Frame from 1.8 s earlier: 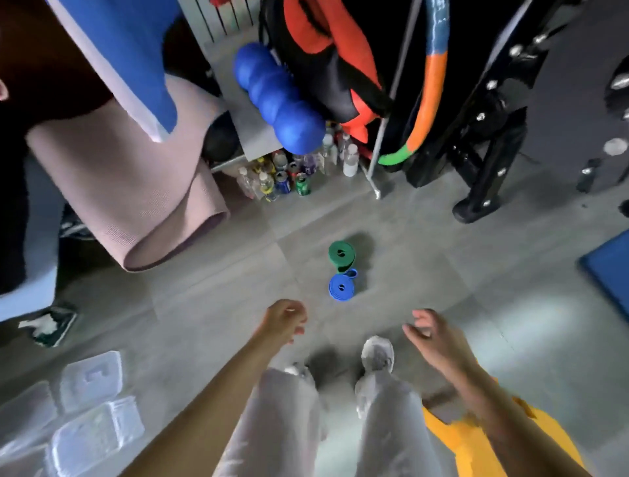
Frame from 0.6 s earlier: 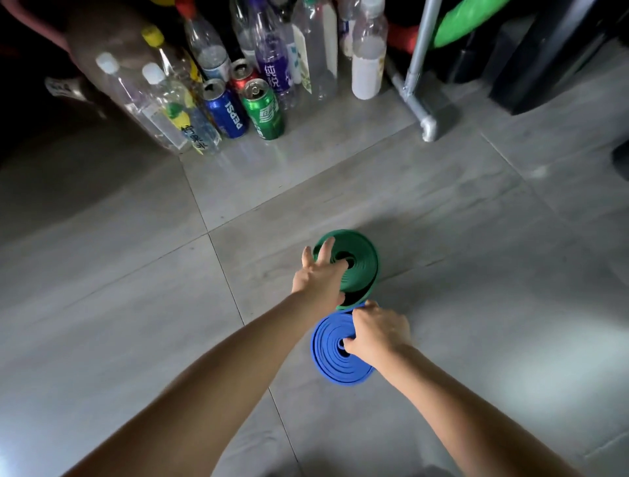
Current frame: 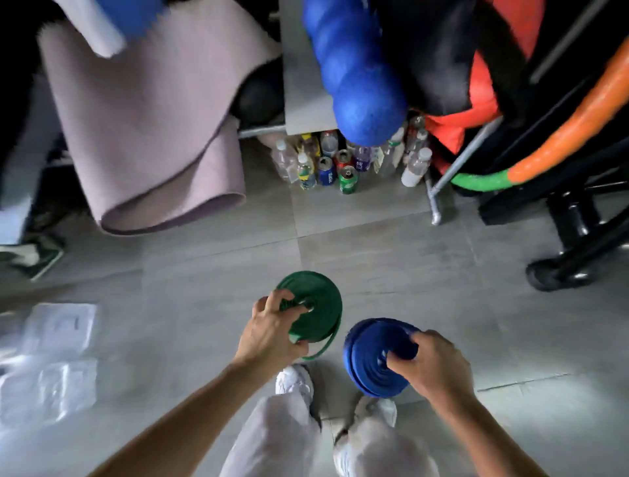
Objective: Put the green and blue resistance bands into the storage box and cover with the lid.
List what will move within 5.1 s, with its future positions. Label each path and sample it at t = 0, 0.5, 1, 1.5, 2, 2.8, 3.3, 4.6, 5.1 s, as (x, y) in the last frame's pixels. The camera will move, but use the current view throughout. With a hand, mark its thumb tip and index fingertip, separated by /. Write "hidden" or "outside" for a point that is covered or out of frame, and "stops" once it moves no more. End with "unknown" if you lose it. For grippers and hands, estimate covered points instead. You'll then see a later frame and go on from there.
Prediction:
green resistance band: (311, 307) outside hidden outside outside outside outside stops
blue resistance band: (381, 356) hidden outside outside outside outside (4, 415) stops
clear lid with handle: (61, 328) (61, 328) (61, 328) (61, 328) (61, 328) (61, 328) (61, 328) (42, 336) outside
left hand: (305, 343)/(306, 307) outside unknown
right hand: (385, 350)/(403, 339) outside outside outside outside outside (34, 398)/(40, 405) (61, 353)/(66, 343) outside

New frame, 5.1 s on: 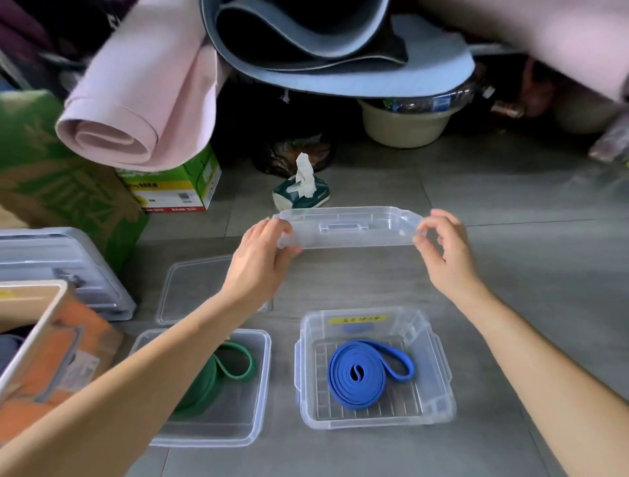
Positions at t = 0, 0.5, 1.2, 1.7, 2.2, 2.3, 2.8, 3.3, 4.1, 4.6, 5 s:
clear lid with handle: (350, 227) (368, 324) (372, 367) (372, 355) (372, 344) (372, 341) (379, 327) stops
flat clear lid: (197, 287) (197, 287) (197, 287) (197, 287) (197, 287) (197, 287) (197, 287) (197, 287) (195, 357) (200, 380) (185, 386)
left hand: (295, 243)/(288, 231) (306, 248)/(301, 261) (325, 342)/(297, 312) (325, 341)/(310, 353) (321, 338)/(296, 316) (321, 336)/(299, 315) (257, 336)/(243, 318) (152, 402)/(125, 383) (102, 366)/(105, 376) (122, 373)/(133, 372) (123, 377)/(111, 395)
right hand: (413, 236)/(415, 234) (420, 275)/(426, 283) (407, 339)/(428, 314) (415, 350)/(433, 358) (422, 333)/(445, 322) (422, 329)/(444, 318) (284, 302)/(281, 284) (255, 307)/(252, 299) (249, 287)/(247, 295) (256, 328)/(264, 313) (264, 361)/(275, 383)

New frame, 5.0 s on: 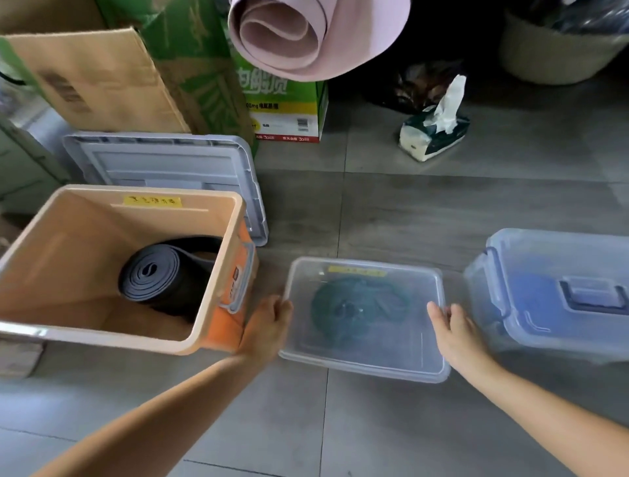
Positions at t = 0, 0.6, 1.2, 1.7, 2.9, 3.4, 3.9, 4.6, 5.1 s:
flat clear lid: (364, 316) (372, 301) (373, 295) (317, 276) stops
blue-gray lid with handle: (172, 169) (172, 169) (172, 169) (172, 169) (165, 163) (159, 226) (165, 263) (178, 267) (180, 265)
left hand: (287, 299)/(284, 315) (322, 286)/(305, 252) (331, 291)/(310, 252) (236, 233)/(228, 200) (112, 307)/(91, 273) outside (34, 309)/(20, 306) (48, 270)/(57, 291) (40, 271)/(28, 259)
right hand: (431, 303)/(442, 327) (418, 290)/(442, 256) (415, 291)/(437, 258) (317, 247)/(327, 210) (212, 130)/(213, 121) (217, 300)/(193, 263) (228, 348)/(217, 316) (226, 254)/(270, 257) (251, 252)/(260, 258)

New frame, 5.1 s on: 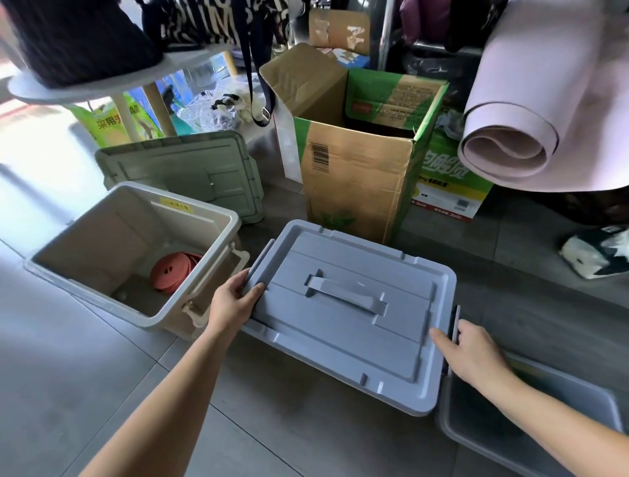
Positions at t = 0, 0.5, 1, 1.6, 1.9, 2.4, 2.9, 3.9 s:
blue-gray lid with handle: (347, 309) (348, 309) (352, 297) stops
gray-green lid with handle: (185, 172) (185, 172) (185, 172) (185, 172) (224, 189) (214, 185) (196, 255) (225, 262)
left hand: (262, 283)/(251, 268) (260, 287)/(255, 284) (244, 280)/(226, 244) (165, 173)/(157, 145) (149, 145)/(146, 132) (116, 138)/(132, 132) (70, 278)/(83, 258) (95, 214)/(100, 238)
right hand: (429, 330)/(438, 340) (429, 326)/(451, 343) (385, 266)/(396, 268) (219, 229)/(235, 211) (193, 248)/(224, 227) (213, 215)/(233, 216) (186, 253)/(224, 248) (210, 260)/(238, 269)

